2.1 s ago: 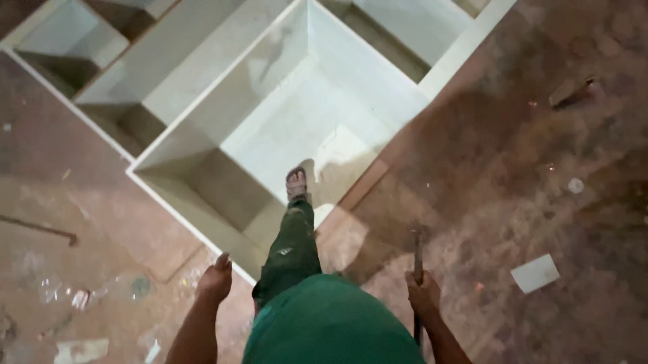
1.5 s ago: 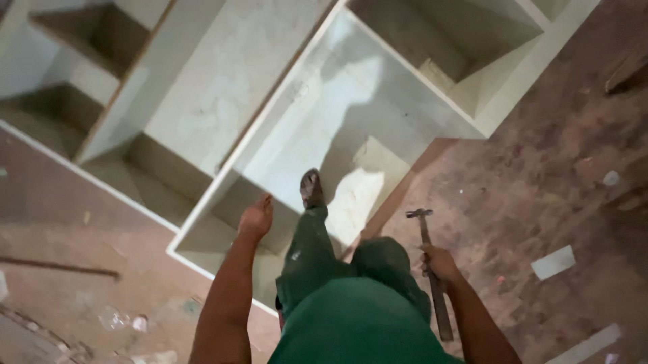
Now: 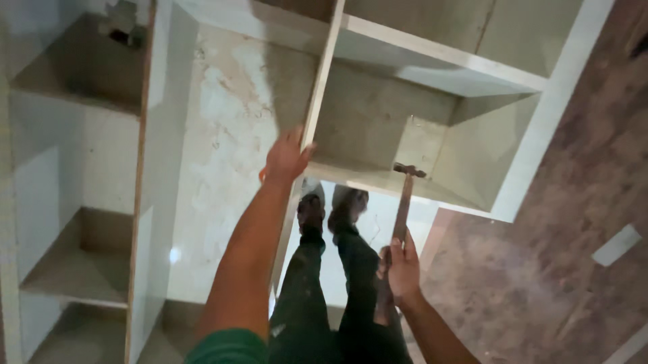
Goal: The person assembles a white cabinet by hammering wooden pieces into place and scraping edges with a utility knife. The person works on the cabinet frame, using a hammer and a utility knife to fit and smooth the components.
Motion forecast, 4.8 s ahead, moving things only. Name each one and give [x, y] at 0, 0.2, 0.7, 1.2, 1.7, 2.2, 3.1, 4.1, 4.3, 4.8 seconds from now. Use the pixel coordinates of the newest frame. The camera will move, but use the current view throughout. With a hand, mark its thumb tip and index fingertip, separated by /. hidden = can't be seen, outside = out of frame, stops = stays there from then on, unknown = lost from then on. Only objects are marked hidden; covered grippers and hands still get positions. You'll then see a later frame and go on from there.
wooden-handled hammer: [397, 241] [384, 183] [353, 107] [337, 86] [338, 87] [341, 98] [357, 102] [340, 97] [360, 104] [352, 119]
left hand: [311, 148]/[299, 131] [338, 74]/[318, 45] [338, 46]/[336, 21] [338, 50]/[334, 19] [334, 51]/[335, 12] [332, 60]/[330, 29] [333, 58]/[330, 24] [334, 57]/[333, 19] [332, 64]/[327, 34] [336, 50]/[329, 13]
right hand: [394, 242]/[395, 229] [380, 190]/[390, 176] [350, 104]/[364, 99] [332, 84]/[350, 82] [333, 86]/[351, 82] [340, 94]/[355, 89] [350, 95]/[364, 95] [338, 100]/[355, 94] [341, 100]/[362, 94] [343, 121]/[344, 125]

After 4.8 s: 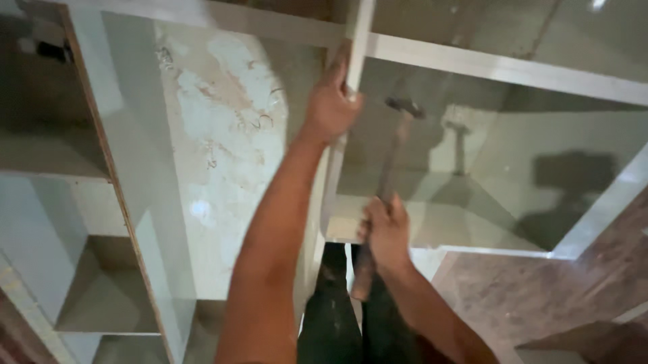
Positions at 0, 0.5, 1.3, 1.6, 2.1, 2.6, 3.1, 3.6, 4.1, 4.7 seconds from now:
wooden-handled hammer: [385, 194] [413, 226] [396, 203] [377, 169] [364, 170] [365, 167] [431, 184] [408, 179] [382, 173] [382, 196]
orange utility knife: hidden [316, 136] hidden hidden [336, 85] [331, 107] stops
left hand: [359, 87]/[345, 33] [374, 108]/[346, 60] [374, 94]/[350, 46] [348, 90]/[348, 66] [355, 84]/[349, 39] [347, 107]/[341, 89] [351, 110]/[345, 97] [352, 110]/[344, 90] [354, 108]/[349, 66] [367, 117]/[338, 62]
right hand: [373, 199]/[374, 203] [399, 238]/[402, 236] [383, 214]/[396, 195] [366, 187]/[397, 157] [355, 187]/[380, 157] [360, 187]/[381, 156] [398, 194]/[430, 181] [391, 184]/[421, 170] [372, 187]/[404, 158] [370, 206]/[370, 194]

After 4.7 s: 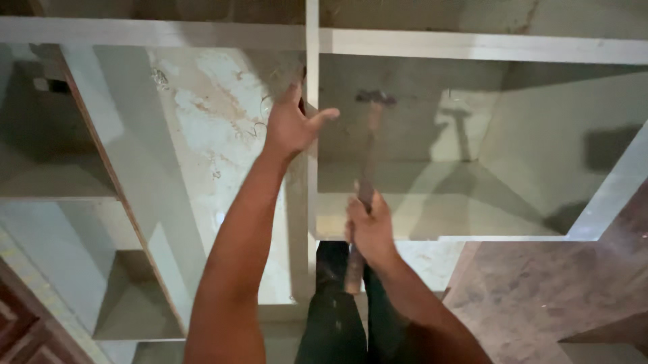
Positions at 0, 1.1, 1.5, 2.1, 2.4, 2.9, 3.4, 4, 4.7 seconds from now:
wooden-handled hammer: [366, 189] [411, 203] [414, 200] outside outside outside outside outside outside
orange utility knife: [302, 103] [294, 214] [289, 209] [288, 131] [279, 123] [277, 105] [274, 98] [284, 100] [282, 103]
left hand: [339, 112]/[301, 60] [321, 194]/[315, 170] [317, 183]/[309, 159] [319, 97]/[296, 57] [316, 96]/[295, 49] [317, 97]/[304, 44] [317, 94]/[311, 40] [326, 101]/[324, 58] [324, 97]/[323, 62]
right hand: [353, 201]/[354, 189] [397, 214]/[399, 216] [400, 213]/[402, 213] [391, 6]/[391, 13] [403, 14]/[412, 10] [400, 17]/[414, 10] [405, 24]/[423, 18] stops

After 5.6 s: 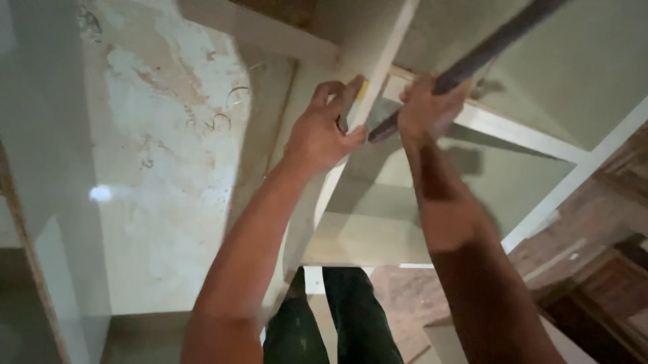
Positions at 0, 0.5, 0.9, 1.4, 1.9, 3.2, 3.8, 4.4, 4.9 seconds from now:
wooden-handled hammer: [476, 61] [452, 177] [374, 220] [370, 218] [388, 221] [394, 203] [386, 197] [377, 211] [377, 211]
orange utility knife: [316, 136] [331, 128] [343, 120] [295, 173] [301, 171] [328, 153] [331, 158] [279, 286] [261, 345]
left hand: [362, 130]/[359, 74] [361, 112]/[361, 81] [366, 113]/[359, 81] [354, 136]/[340, 100] [354, 142]/[345, 109] [365, 142]/[345, 108] [350, 145]/[347, 128] [305, 252]/[301, 242] [277, 313]/[273, 305]
right hand: [425, 78]/[448, 70] [408, 208]/[426, 190] [378, 234]/[398, 199] [372, 233]/[391, 194] [382, 228]/[397, 194] [394, 220]/[393, 206] [388, 216]/[392, 201] [395, 205]/[398, 190] [335, 245]/[331, 235]

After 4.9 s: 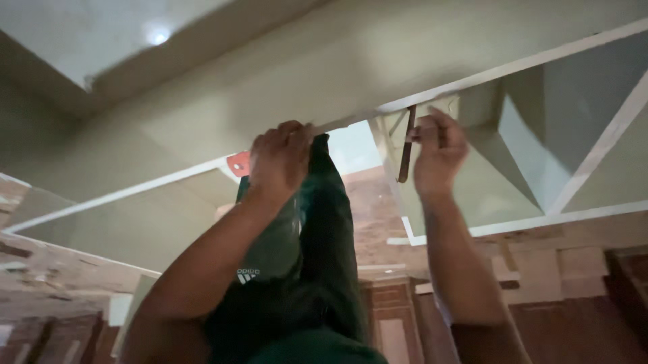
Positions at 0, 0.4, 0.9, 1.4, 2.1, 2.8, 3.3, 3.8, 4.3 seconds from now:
orange utility knife: [255, 160] [299, 150] [317, 174] [225, 176] [125, 178] [186, 165] [213, 160] [250, 145] [291, 132]
left hand: [307, 140]/[308, 127] [310, 157]/[299, 126] [314, 165]/[333, 128] [206, 170]/[221, 151] [162, 179]/[167, 167] [218, 169]/[221, 147] [238, 165]/[239, 143] [270, 148]/[274, 130] [315, 133]/[315, 117]
right hand: [426, 124]/[427, 112] [307, 228]/[298, 190] [307, 216]/[302, 192] [389, 149]/[401, 137] [414, 134]/[425, 130] [415, 135]/[421, 134] [411, 139]/[414, 138] [407, 137]/[423, 135] [386, 134]/[396, 131]

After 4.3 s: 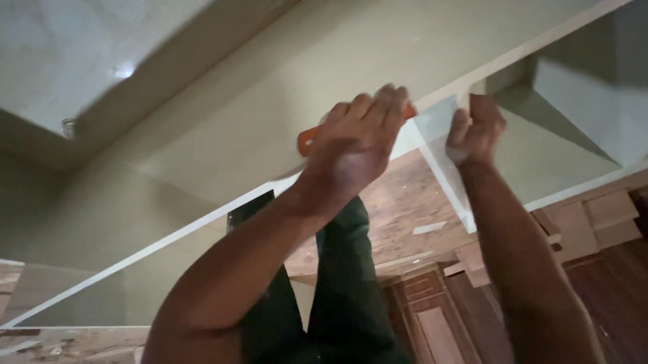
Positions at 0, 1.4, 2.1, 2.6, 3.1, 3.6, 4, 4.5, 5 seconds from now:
orange utility knife: [354, 127] hidden hidden hidden hidden hidden hidden [551, 100] [582, 7]
left hand: [389, 123]/[388, 100] [445, 90]/[464, 58] [548, 31]/outside outside outside outside outside [570, 79]/[548, 63] outside
right hand: [459, 107]/[460, 102] [448, 111]/[462, 97] [444, 120]/[456, 105] [446, 117]/[458, 112] [435, 112]/[439, 107] [431, 120]/[441, 99] [436, 118]/[443, 107] [518, 152]/[568, 109] [566, 39]/[570, 9]

